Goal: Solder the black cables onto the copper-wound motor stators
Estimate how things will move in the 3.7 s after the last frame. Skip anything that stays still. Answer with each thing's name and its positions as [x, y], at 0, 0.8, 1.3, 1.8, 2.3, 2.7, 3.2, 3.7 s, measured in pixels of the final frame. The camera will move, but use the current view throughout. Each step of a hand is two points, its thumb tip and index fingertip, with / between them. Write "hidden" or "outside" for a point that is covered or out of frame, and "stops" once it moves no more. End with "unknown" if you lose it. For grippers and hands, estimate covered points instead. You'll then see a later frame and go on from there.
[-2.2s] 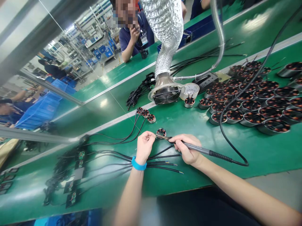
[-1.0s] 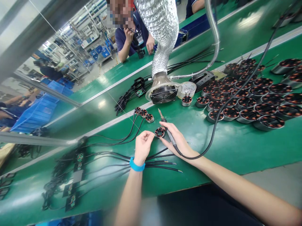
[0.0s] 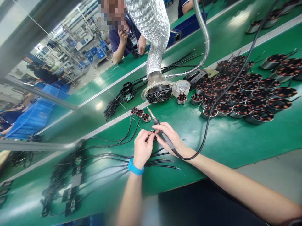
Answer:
grey soldering iron: [165, 136] [185, 135] [186, 137] [187, 134] [186, 135] [187, 135] [187, 135] [163, 134]
right hand: [158, 134]/[153, 128] [171, 130]/[167, 132] [171, 133]/[166, 135] [173, 130]/[168, 132] [171, 132]/[167, 134] [173, 130]/[168, 133] [173, 131]/[168, 132] [157, 135]/[154, 125]

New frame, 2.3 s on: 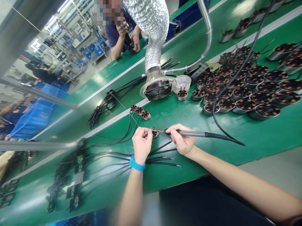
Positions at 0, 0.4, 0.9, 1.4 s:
grey soldering iron: [186, 132] [188, 133] [187, 133] [163, 131]
right hand: [171, 129]/[166, 132] [173, 128]/[168, 131] [173, 128]/[168, 130] [157, 133]/[153, 123]

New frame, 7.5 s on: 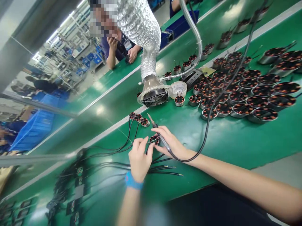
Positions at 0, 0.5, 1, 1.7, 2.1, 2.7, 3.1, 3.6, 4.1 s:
grey soldering iron: [162, 139] [162, 139] [162, 139] [154, 145] [158, 140] [160, 140] [175, 133] [183, 135] [179, 136]
left hand: [152, 146]/[151, 139] [151, 139]/[153, 141] [153, 142]/[155, 140] [154, 143]/[153, 143] unknown
right hand: [156, 145]/[151, 130] [156, 144]/[151, 131] [156, 145]/[151, 131] [150, 145]/[144, 139] [153, 141]/[147, 131] [155, 138]/[148, 133] [163, 129]/[159, 127] [168, 132]/[164, 136] [165, 133]/[161, 137]

